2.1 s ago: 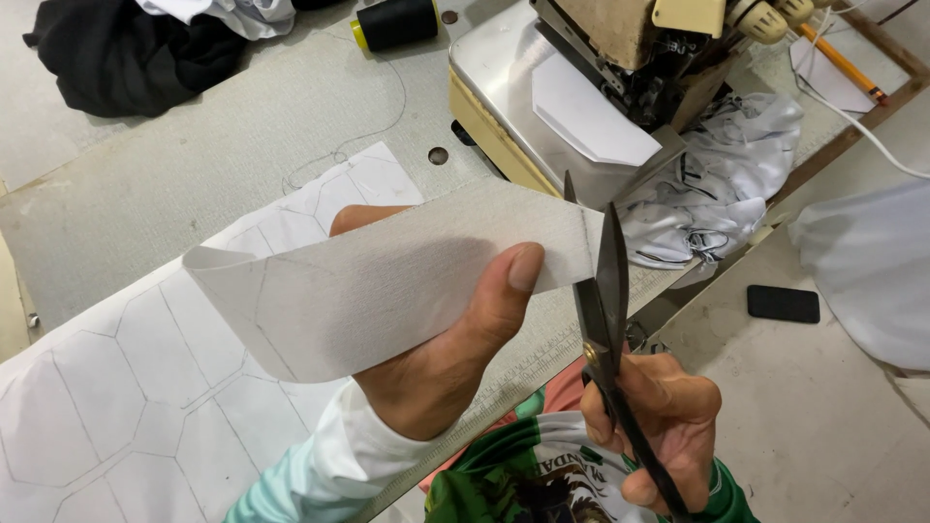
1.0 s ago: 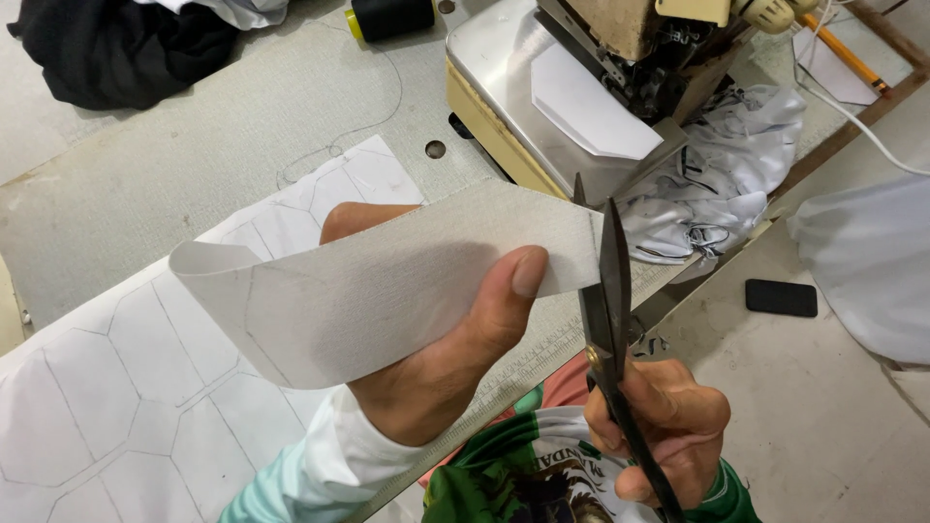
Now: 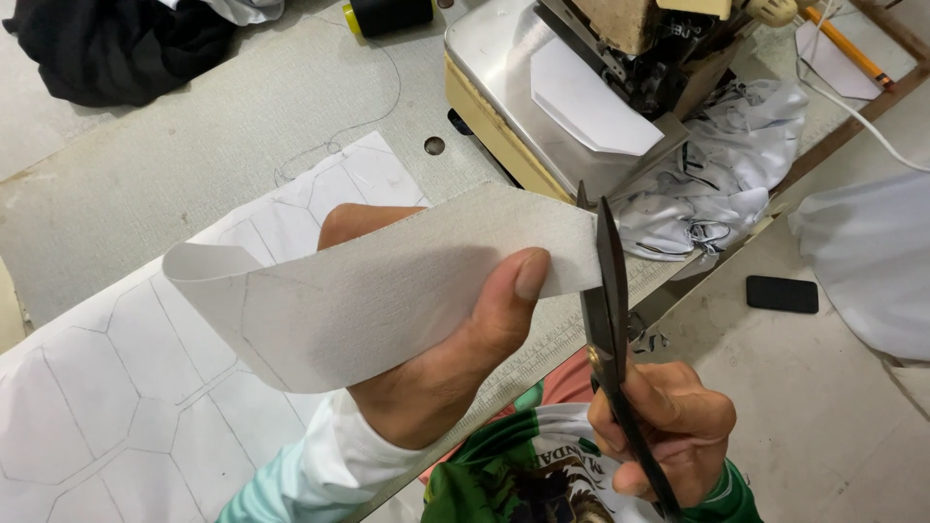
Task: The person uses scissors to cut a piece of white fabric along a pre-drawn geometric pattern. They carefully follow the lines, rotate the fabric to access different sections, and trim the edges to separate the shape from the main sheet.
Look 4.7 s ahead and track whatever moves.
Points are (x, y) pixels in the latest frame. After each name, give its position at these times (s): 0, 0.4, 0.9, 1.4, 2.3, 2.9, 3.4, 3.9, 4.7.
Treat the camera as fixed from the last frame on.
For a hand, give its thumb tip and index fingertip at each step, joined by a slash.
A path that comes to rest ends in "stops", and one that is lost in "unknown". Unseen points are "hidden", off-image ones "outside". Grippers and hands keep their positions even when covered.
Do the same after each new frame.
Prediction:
large black scissors: (606, 356) (604, 354) (641, 303) (780, 214) (739, 133) (318, 43) (332, 61) (337, 81) (336, 115)
white fabric strip: (378, 291) (378, 290) (376, 278) (688, 369) (353, 266) (269, 147) (211, 258) (272, 194) (203, 221)
left hand: (542, 259)/(439, 238) (534, 257)/(434, 236) (515, 268)/(524, 216) (483, 421)/(493, 394) (306, 259)/(292, 194) (265, 156)/(259, 134) (54, 455)/(104, 79) (333, 213)/(327, 189) (294, 216)/(241, 188)
right hand: (625, 471)/(629, 367) (611, 460)/(627, 365) (650, 371)/(624, 370) (722, 370)/(801, 257) (682, 180)/(640, 165) (351, 142)/(343, 46) (338, 146)/(348, 71) (332, 157)/(346, 78) (382, 203)/(361, 120)

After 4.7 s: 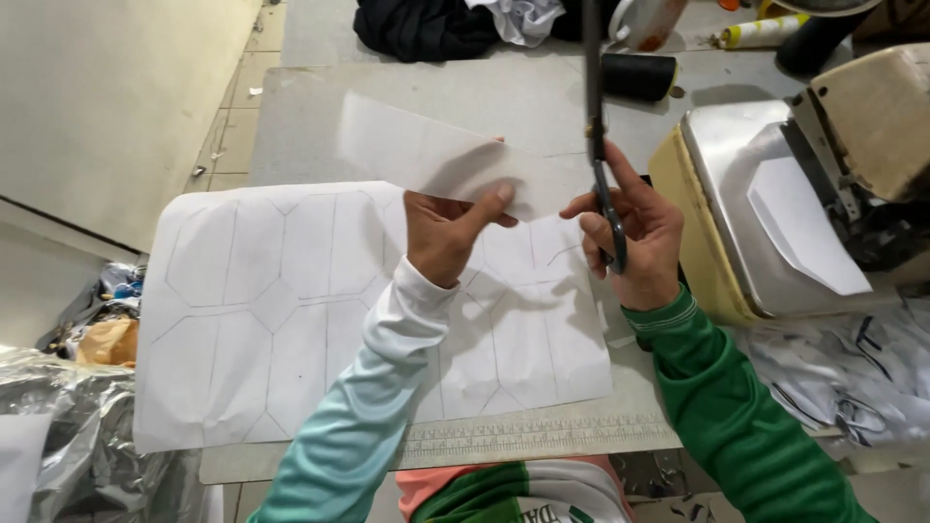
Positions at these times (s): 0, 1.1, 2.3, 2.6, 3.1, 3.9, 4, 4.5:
large black scissors: (594, 131) (648, 191) (665, 195) (651, 188) (600, 138) (538, 185) (532, 181) (581, 166)
white fabric strip: (450, 157) (592, 180) (598, 164) (589, 179) (380, 86) (395, 75) (402, 96) (396, 117)
left hand: (516, 189)/(491, 148) (511, 188)/(497, 168) (529, 196)/(495, 176) (556, 246)/(541, 193) (387, 147)/(373, 136) (369, 140)/(345, 100) (377, 143)/(358, 107) (364, 141)/(355, 106)
right hand: (586, 217)/(607, 145) (610, 183)/(632, 156) (635, 180)/(653, 151) (620, 184)/(642, 137) (600, 201)/(607, 145) (568, 262)/(545, 192) (563, 249)/(540, 194) (591, 210)/(579, 173)

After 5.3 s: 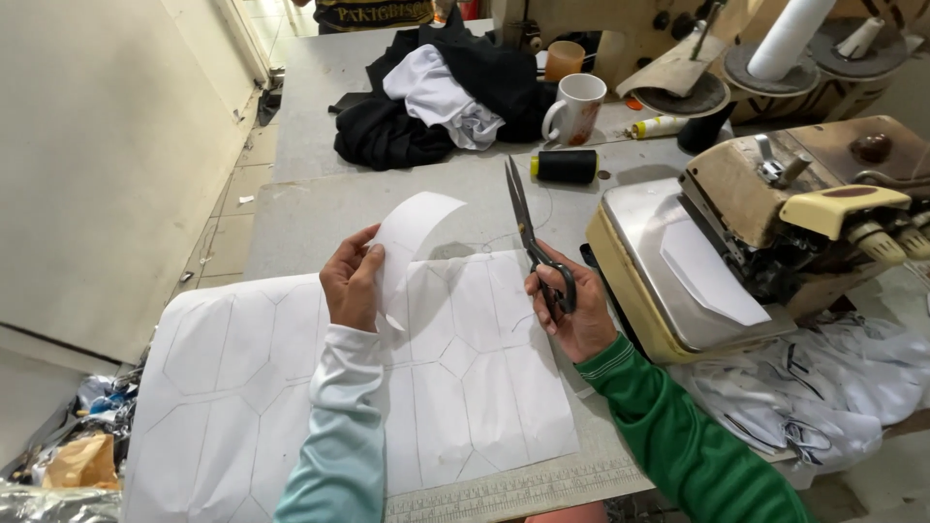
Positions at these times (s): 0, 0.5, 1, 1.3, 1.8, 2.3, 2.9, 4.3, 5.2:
large black scissors: (527, 235) (524, 231) (519, 255) (509, 280) (498, 287) stops
white fabric strip: (404, 240) (402, 213) (395, 202) (402, 196) (439, 226) (438, 227) (435, 229) (437, 243) (435, 246)
left hand: (375, 247)/(372, 230) (382, 248)/(367, 220) (366, 238)/(350, 212) (360, 236)/(342, 209) (423, 252)/(400, 227) stops
right hand: (541, 269)/(531, 243) (551, 272)/(527, 241) (566, 318)/(528, 260) (559, 341)/(524, 281) (545, 351)/(509, 289) (541, 347)/(513, 288) (539, 348)/(511, 289) (543, 350)/(513, 288) (543, 354)/(514, 289)

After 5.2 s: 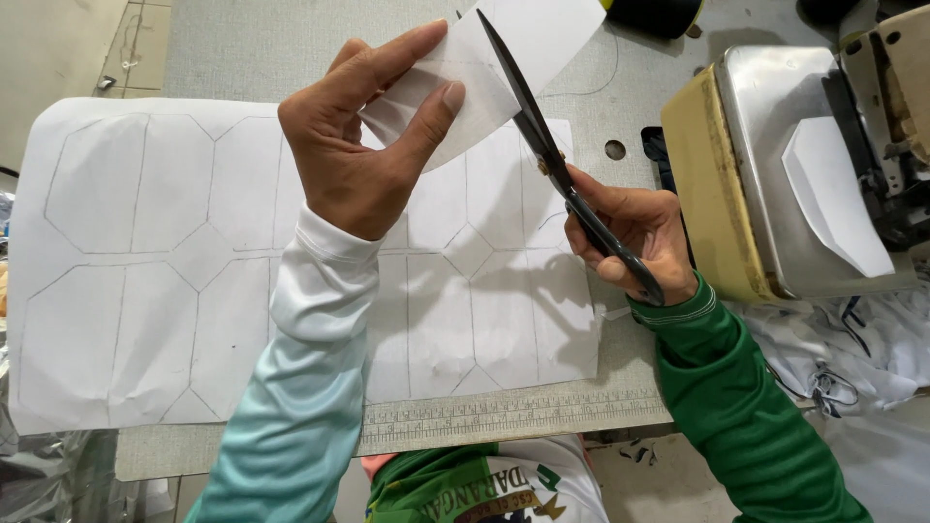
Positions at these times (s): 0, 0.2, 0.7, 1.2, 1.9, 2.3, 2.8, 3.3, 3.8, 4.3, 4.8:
large black scissors: (552, 163) (553, 166) (552, 164) (552, 165) (552, 169) (550, 165) (546, 165) (544, 165) (540, 163) (536, 163) (592, 109)
white fabric strip: (484, 76) (484, 78) (483, 78) (478, 78) (475, 79) (472, 79) (469, 76) (464, 77) (453, 91) (442, 105) (520, 223)
left hand: (458, 86)/(432, 28) (458, 87)/(432, 30) (459, 90)/(433, 30) (456, 88)/(431, 31) (453, 85)/(431, 30) (449, 85)/(424, 27) (448, 85)/(425, 25) (445, 83)/(424, 26) (442, 80)/(418, 25) (444, 88)/(429, 36) (526, 212)/(568, 124)
right hand: (602, 270)/(571, 170) (600, 268)/(570, 171) (600, 269)/(571, 173) (592, 271)/(571, 175) (586, 268)/(573, 177) (583, 266)/(573, 176) (582, 270)/(572, 176) (578, 265)/(571, 176) (572, 262)/(565, 176) (568, 261)/(558, 178) (587, 214)/(606, 120)

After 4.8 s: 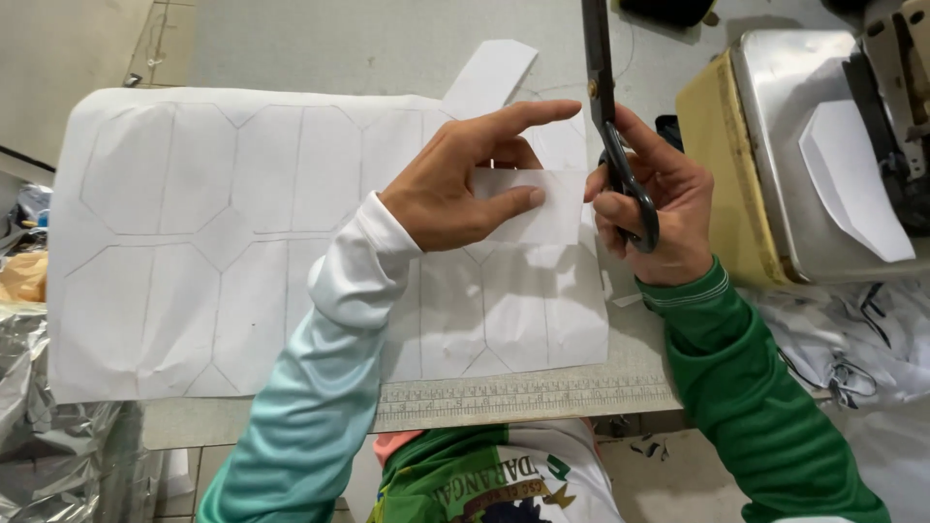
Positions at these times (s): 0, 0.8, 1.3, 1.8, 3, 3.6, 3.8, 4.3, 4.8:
large black scissors: (602, 94) (711, 60) (624, 92) (568, 154) (562, 164) stops
white fabric strip: (529, 206) (564, 143) (476, 116) (417, 79) (409, 75) (411, 77) (412, 77) (412, 76) (402, 74)
left hand: (535, 196)/(577, 107) (568, 184)/(566, 101) (543, 133)/(505, 73) (476, 83)/(428, 22) (497, 75)/(464, 76) (497, 79)/(468, 81) (498, 79)/(468, 81) (498, 79)/(469, 78) (488, 77)/(458, 67)
right hand: (596, 199)/(616, 105) (646, 154)/(712, 76) (614, 211)/(634, 120) (614, 271)/(584, 165) (602, 278)/(583, 170) (604, 277)/(585, 171) (604, 277)/(584, 172) (598, 273)/(583, 172) (591, 272)/(582, 172)

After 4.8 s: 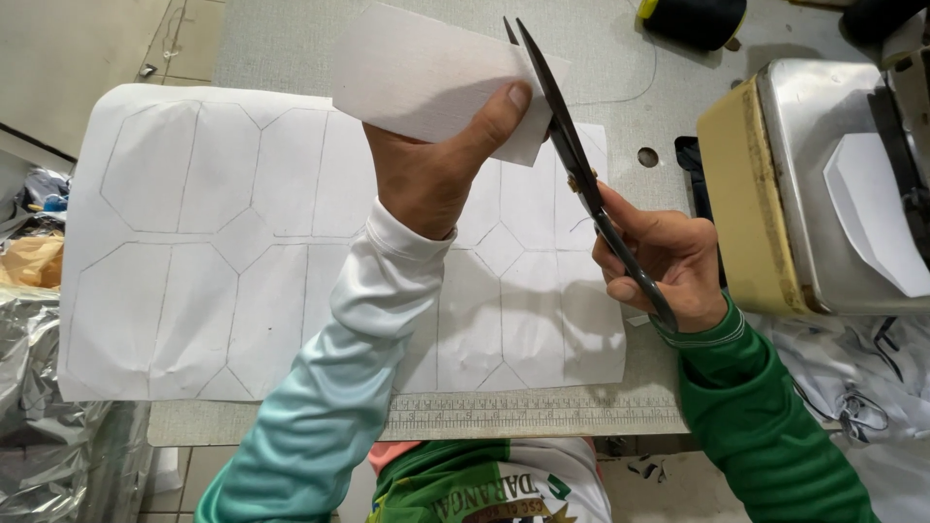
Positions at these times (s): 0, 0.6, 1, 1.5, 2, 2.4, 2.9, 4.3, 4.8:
large black scissors: (584, 180) (581, 179) (583, 178) (576, 175) (667, 102) (691, 107) (672, 99) (662, 99) (630, 142)
white fabric strip: (440, 81) (429, 85) (427, 89) (421, 91) (589, 145) (590, 190) (485, 203) (497, 226) (497, 226)
short white fabric piece: (535, 83) (535, 83) (535, 83) (535, 83) (535, 83) (535, 83) (535, 83) (474, 71) (464, 99)
left hand: (527, 90)/(497, 78) (521, 89)/(492, 62) (519, 85)/(490, 67) (503, 86)/(488, 82) (551, 211)/(561, 194) (523, 231)/(527, 219) (481, 177)/(395, 171) (494, 74)/(493, 62) (481, 67)/(465, 57)
right hand: (611, 289)/(606, 188) (604, 286)/(605, 186) (604, 287)/(606, 187) (594, 284)/(601, 186) (652, 209)/(681, 112) (653, 189)/(696, 108) (652, 174)/(680, 111) (645, 185)/(667, 116) (654, 250)/(647, 157)

